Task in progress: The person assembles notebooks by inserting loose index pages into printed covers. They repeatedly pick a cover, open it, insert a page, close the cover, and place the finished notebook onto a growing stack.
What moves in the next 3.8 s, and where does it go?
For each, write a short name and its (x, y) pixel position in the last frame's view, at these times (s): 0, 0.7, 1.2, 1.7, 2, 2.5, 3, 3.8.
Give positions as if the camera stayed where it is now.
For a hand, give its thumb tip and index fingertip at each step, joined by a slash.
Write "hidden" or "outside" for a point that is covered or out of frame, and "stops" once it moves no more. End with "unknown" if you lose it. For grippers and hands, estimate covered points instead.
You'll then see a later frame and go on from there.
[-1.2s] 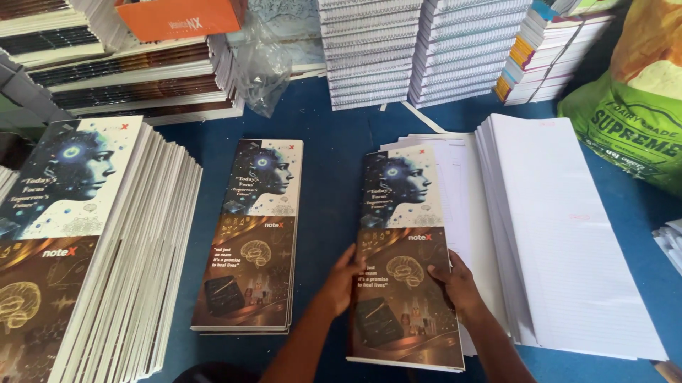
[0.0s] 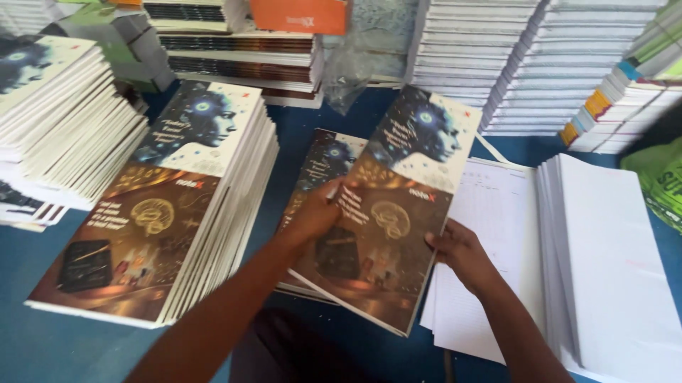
brown and blue printed notebook: (396, 207) (174, 176) (157, 193) (158, 196) (158, 194) (163, 193) (168, 192) (151, 195)
left hand: (339, 209)/(351, 185) (119, 198)/(123, 172) (98, 221)/(104, 200) (116, 222)/(102, 211) (116, 221)/(112, 187) (120, 227)/(128, 187) (122, 222)/(126, 188) (243, 163)/(243, 144)
right hand: (429, 235)/(423, 222) (229, 204)/(225, 192) (195, 219)/(205, 202) (189, 222)/(209, 210) (191, 223)/(215, 206) (194, 224)/(217, 203) (227, 212)/(255, 201) (448, 281)/(457, 261)

